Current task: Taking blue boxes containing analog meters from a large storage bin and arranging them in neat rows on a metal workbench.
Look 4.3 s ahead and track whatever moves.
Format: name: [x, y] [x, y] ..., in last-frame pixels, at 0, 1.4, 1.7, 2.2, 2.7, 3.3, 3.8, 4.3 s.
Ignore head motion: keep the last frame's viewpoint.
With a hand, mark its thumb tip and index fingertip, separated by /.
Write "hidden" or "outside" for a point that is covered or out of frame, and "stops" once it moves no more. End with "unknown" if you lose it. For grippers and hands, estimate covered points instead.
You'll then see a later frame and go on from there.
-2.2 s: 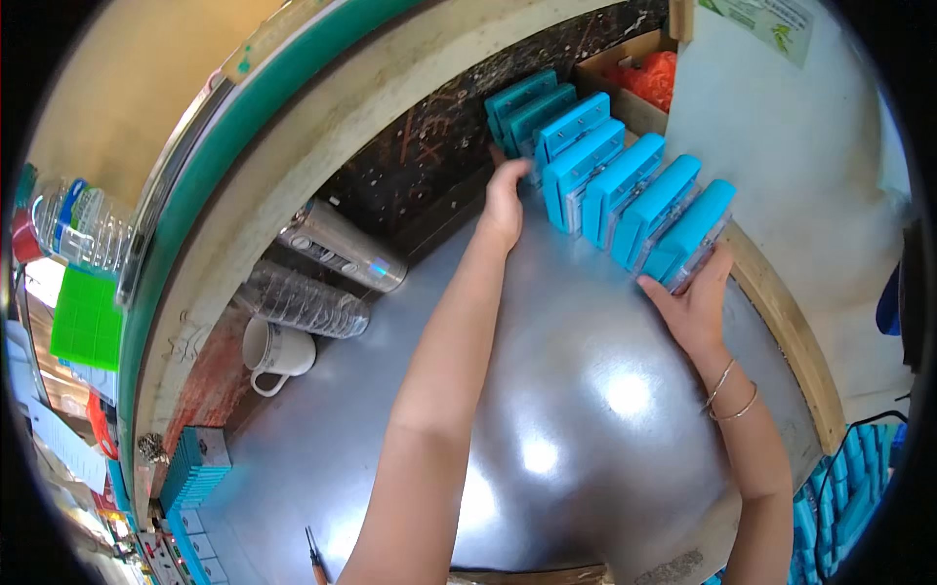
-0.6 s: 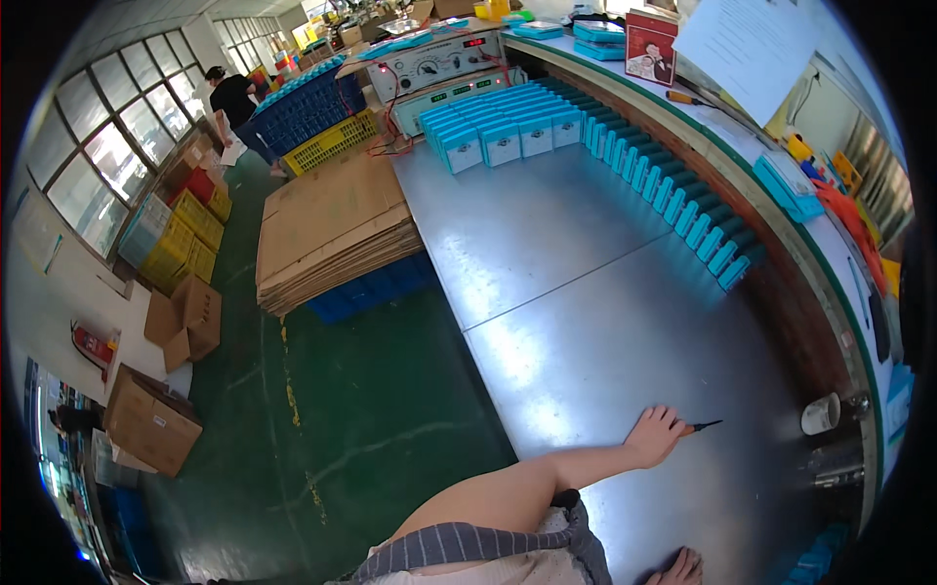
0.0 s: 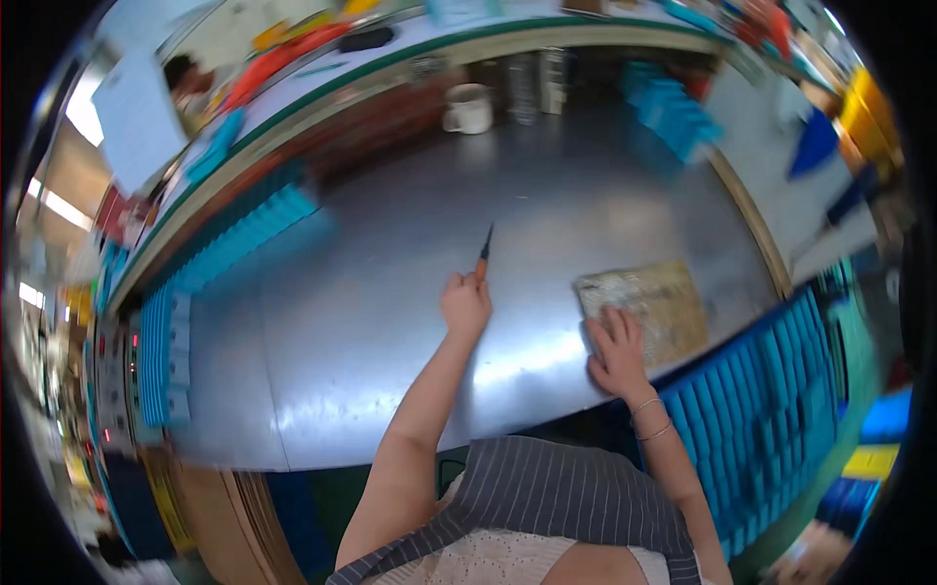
orange-handled screwdriver: [483, 259] [545, 226] stops
tape-wrapped brown pad: [644, 313] [648, 284] stops
blue analog meter: hidden [776, 307] [752, 302] [612, 148] [443, 302] [441, 337] stops
blue analog meter: hidden [758, 440] [752, 439] [833, 320] [508, 293] [504, 320] stops
blue analog meter: hidden [781, 391] [781, 391] hidden hidden [758, 351] [633, 270] [341, 339]
blue analog meter: hidden hidden hidden hidden hidden [745, 403] [708, 328] [525, 299]
left hand: [483, 284]/[477, 282] [709, 322]/[736, 311] [702, 302]/[719, 297] [514, 218]/[495, 194] [395, 329]/[403, 298] [747, 362]/[744, 360] [547, 313]/[552, 275] [339, 376]/[338, 356]
right hand: [597, 357]/[594, 325] [723, 449]/[734, 434] [712, 446]/[724, 429] [743, 367]/[795, 340] [444, 334]/[442, 323] [722, 413]/[732, 396] [677, 360]/[696, 335] [501, 342]/[495, 310]

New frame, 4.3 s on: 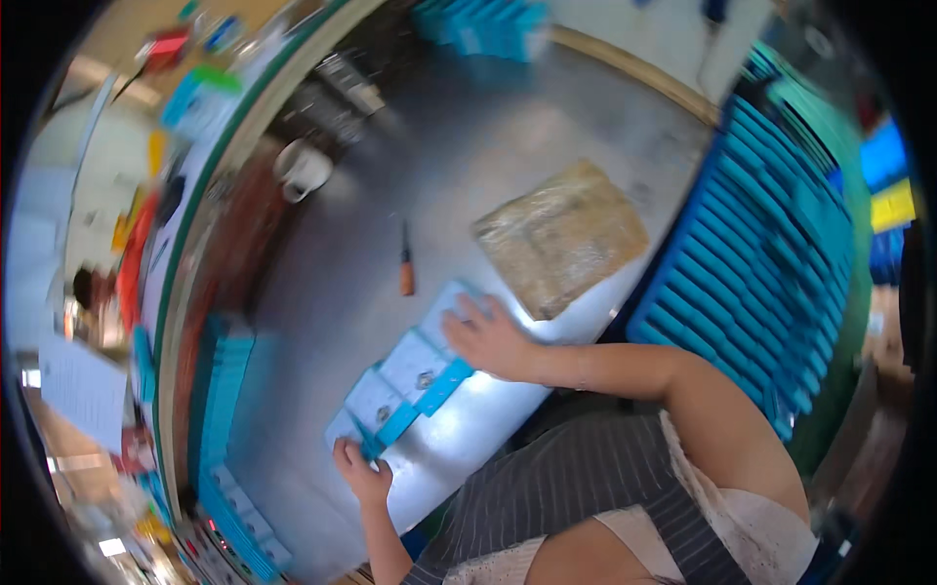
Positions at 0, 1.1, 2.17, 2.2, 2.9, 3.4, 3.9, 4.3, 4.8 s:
blue analog meter: [381, 405] [381, 405] [336, 452] [333, 456] [334, 469] [334, 480] stops
blue analog meter: [423, 371] [423, 371] [355, 417] [351, 420] [349, 436] [348, 448] stops
blue analog meter: [350, 436] [391, 481] [317, 463] [312, 467] [317, 487] [321, 501] stops
blue analog meter: [460, 320] [426, 347] [381, 381] [375, 381] [371, 415] stops
blue analog meter: hidden [770, 244] [416, 339] [409, 339] [399, 370] stops
blue analog meter: hidden [750, 373] [450, 286] [447, 289] [428, 314] stops
blue analog meter: hidden hidden hidden hidden [773, 259] [763, 232] [484, 406] [457, 421] [456, 443]
blue analog meter: hidden hidden hidden hidden [758, 374] [761, 338] [542, 301] [464, 368] [439, 398]
left hand: [372, 459]/[360, 446] [738, 262]/[732, 229] [317, 465]/[304, 456] [301, 460]/[294, 455] [744, 282]/[751, 273] [678, 238]/[661, 210] [487, 416]/[464, 393] [459, 400]/[439, 366] [750, 264]/[759, 251]
right hand: [475, 351]/[450, 329] [734, 396]/[749, 363] [484, 328]/[450, 283] [470, 337]/[438, 285] [737, 412]/[741, 388] [744, 366]/[759, 331] [567, 296]/[553, 259] [509, 387]/[481, 361] [755, 373]/[758, 356]

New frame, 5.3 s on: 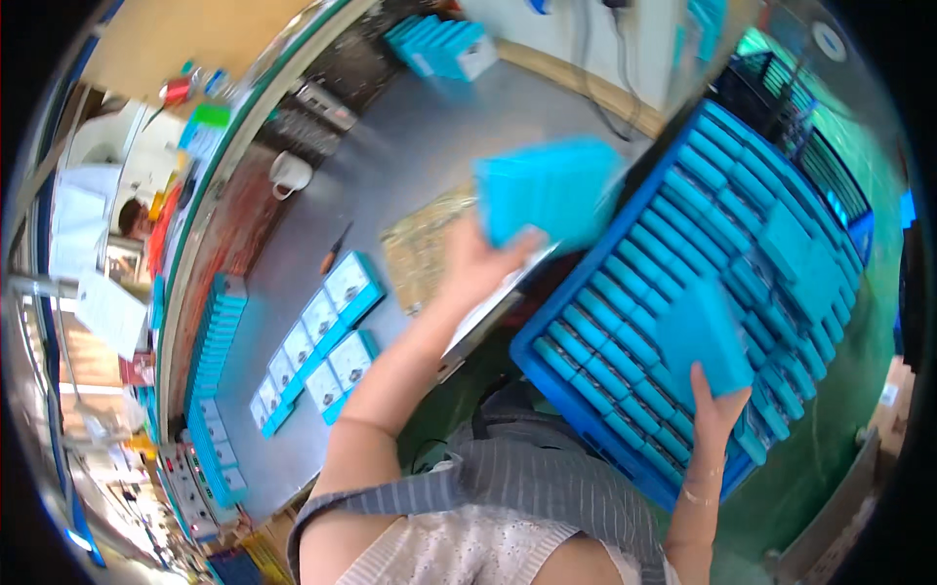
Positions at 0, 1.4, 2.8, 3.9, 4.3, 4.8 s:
blue analog meter: [328, 392] [296, 459] hidden [281, 477] stops
blue analog meter: [354, 360] [332, 442] hidden [294, 458] stops
blue analog meter: [546, 195] [327, 430] hidden [303, 445] [303, 445] [337, 443]
blue analog meter: [703, 341] [319, 407] hidden [323, 435] stops
blue analog meter: hidden hidden [775, 369] [371, 390] [350, 389] [355, 424]
blue analog meter: hidden hidden [757, 413] [439, 326] [350, 374] [444, 336]
left hand: [535, 238]/[522, 221] [376, 461]/[336, 446] [723, 389]/[746, 382] [468, 374]/[459, 351] [452, 356]/[433, 329] [415, 394]/[373, 393]
right hand: [695, 366]/[713, 341] [437, 409]/[399, 379] [722, 443]/[735, 421] [552, 299]/[537, 264] [484, 327]/[451, 308] [498, 250]/[488, 208]

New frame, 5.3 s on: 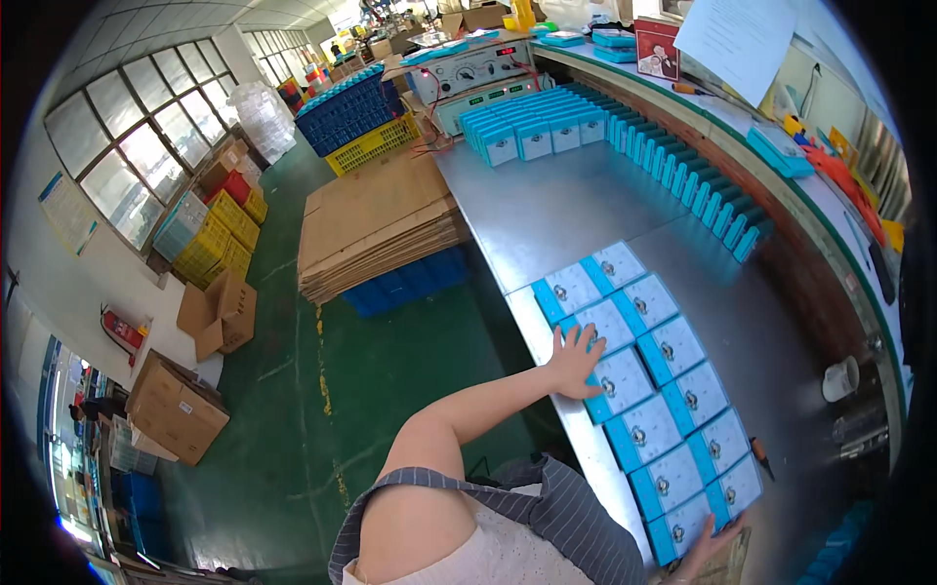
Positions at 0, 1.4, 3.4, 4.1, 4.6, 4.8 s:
blue analog meter: [644, 304] [653, 231] hidden hidden hidden hidden
blue analog meter: [671, 348] [666, 291] hidden hidden hidden hidden
blue analog meter: [613, 268] [623, 204] hidden hidden hidden hidden
blue analog meter: [695, 396] [695, 334] hidden hidden hidden hidden
blue analog meter: [719, 443] [724, 382] [762, 341] stops
blue analog meter: [735, 490] [749, 423] [788, 391] stops
blue analog meter: [565, 292] [586, 218] hidden hidden hidden hidden
blue analog meter: [597, 331] [598, 265] hidden hidden hidden hidden
blue analog meter: [618, 383] [633, 293] hidden hidden hidden hidden
blue analog meter: [643, 431] [668, 326] hidden hidden hidden hidden
blue analog meter: [666, 481] [692, 382] hidden hidden hidden hidden
blue analog meter: [682, 529] [708, 451] [767, 479] stops
left hand: [596, 384]/[599, 336] [634, 285]/[621, 240] [817, 541]/[814, 549] outside outside outside
right hand: [713, 511]/[745, 507] [723, 454]/[758, 451] outside outside outside outside

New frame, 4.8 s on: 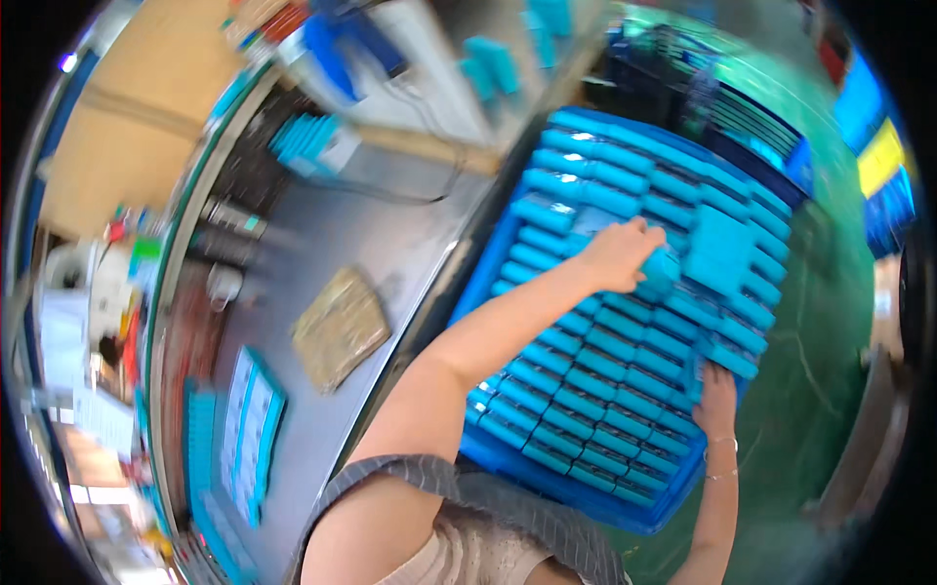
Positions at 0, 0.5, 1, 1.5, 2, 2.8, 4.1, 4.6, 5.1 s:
blue analog meter: [653, 268] [219, 368] [305, 425] [283, 447] stops
blue analog meter: [709, 380] [488, 332] [323, 394] [302, 419] stops
blue analog meter: hidden hidden hidden [626, 219] [584, 231] [428, 410] [403, 407] [404, 387] [404, 387]
blue analog meter: [719, 250] [719, 250] [719, 250] [719, 250] [707, 240] [373, 496] [334, 466] [339, 446] [346, 443]
black power cord: [432, 200] [432, 200] [432, 200] [432, 200] [432, 200] [432, 200] [436, 166] [394, 180] outside
left hand: [641, 278]/[653, 245] [271, 368]/[254, 355] [337, 439]/[331, 431] [432, 356]/[433, 339] [588, 250]/[604, 223] [455, 408]/[433, 387] [434, 420]/[434, 377] [435, 404]/[435, 360] [434, 402]/[433, 360]
right hand: [698, 402]/[706, 362] [555, 342]/[582, 286] [373, 391]/[361, 375] [524, 367]/[523, 326] [695, 275]/[701, 203] [505, 472]/[512, 400] [411, 153]/[437, 131] [372, 154]/[406, 151] outside

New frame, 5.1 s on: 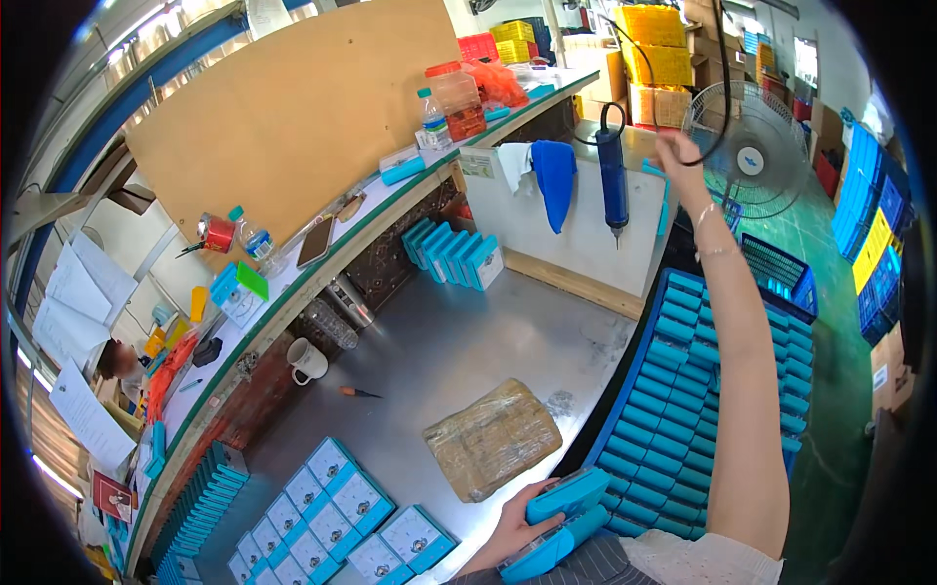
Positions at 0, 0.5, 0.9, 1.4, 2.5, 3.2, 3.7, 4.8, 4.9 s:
blue analog meter: [379, 563] [379, 563] [379, 563] [379, 563] outside outside outside hidden hidden
blue analog meter: [417, 538] [417, 538] [417, 538] [417, 538] [428, 566] outside outside hidden hidden
blue analog meter: [568, 496] [572, 528] [572, 526] [461, 501] [460, 543] outside outside hidden hidden
blue analog meter: [556, 546] [560, 578] outside [629, 430] [488, 493] outside outside hidden hidden
left hand: [565, 515]/[558, 479] [574, 543]/[563, 510] [588, 539]/[572, 513] [462, 502]/[444, 493] outside/[413, 581] outside outside [533, 528]/[539, 510] [552, 517]/[558, 498]
right hand: [654, 136]/[653, 135] [613, 549]/[580, 521] [612, 581]/[565, 566] [669, 448]/[669, 410] [533, 503]/[494, 470] outside outside outside outside

